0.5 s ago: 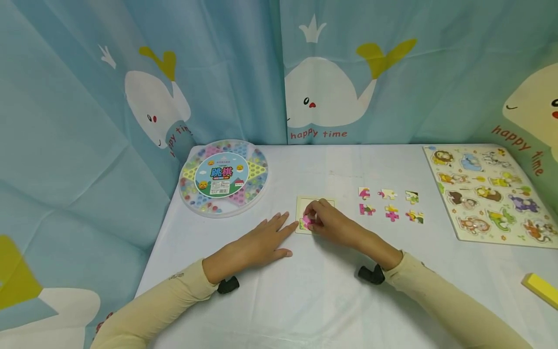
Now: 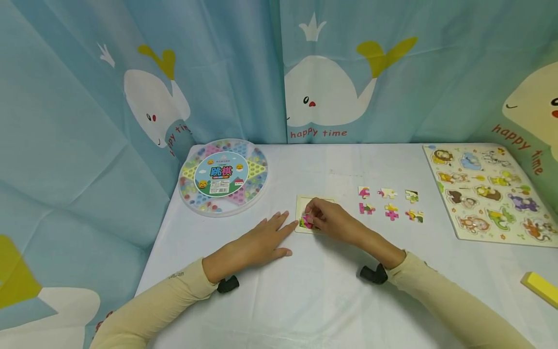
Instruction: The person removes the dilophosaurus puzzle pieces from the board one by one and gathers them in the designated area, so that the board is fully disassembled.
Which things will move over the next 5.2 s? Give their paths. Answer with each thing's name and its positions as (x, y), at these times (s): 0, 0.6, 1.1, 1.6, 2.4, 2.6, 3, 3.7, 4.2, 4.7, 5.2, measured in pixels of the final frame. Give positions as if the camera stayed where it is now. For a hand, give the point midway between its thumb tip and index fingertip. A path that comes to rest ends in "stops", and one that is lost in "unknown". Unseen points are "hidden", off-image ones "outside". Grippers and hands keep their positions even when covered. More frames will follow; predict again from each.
pink and green corner puzzle piece: (306, 221) (340, 206) (374, 224) (369, 229) stops
pink edge puzzle piece: hidden (317, 225) (317, 225) (317, 225) (317, 225) (317, 225) (316, 224) (316, 224) (318, 222) (359, 210) (395, 230)
right hand: (319, 218) (355, 204) (388, 219) (379, 224) (344, 221) (333, 225) (331, 227) (332, 226) (335, 223) (376, 212) (414, 228)

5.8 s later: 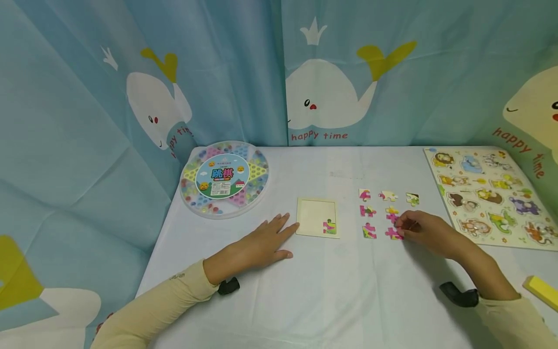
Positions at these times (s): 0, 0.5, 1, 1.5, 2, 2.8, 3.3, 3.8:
pink and green corner puzzle piece: (330, 227) (330, 227) (330, 227) (330, 225) (330, 225) (353, 209) (412, 212) (424, 240)
right hand: (408, 232) (376, 217) (341, 223) (339, 227) (340, 227) (366, 210) (425, 210) (438, 233)

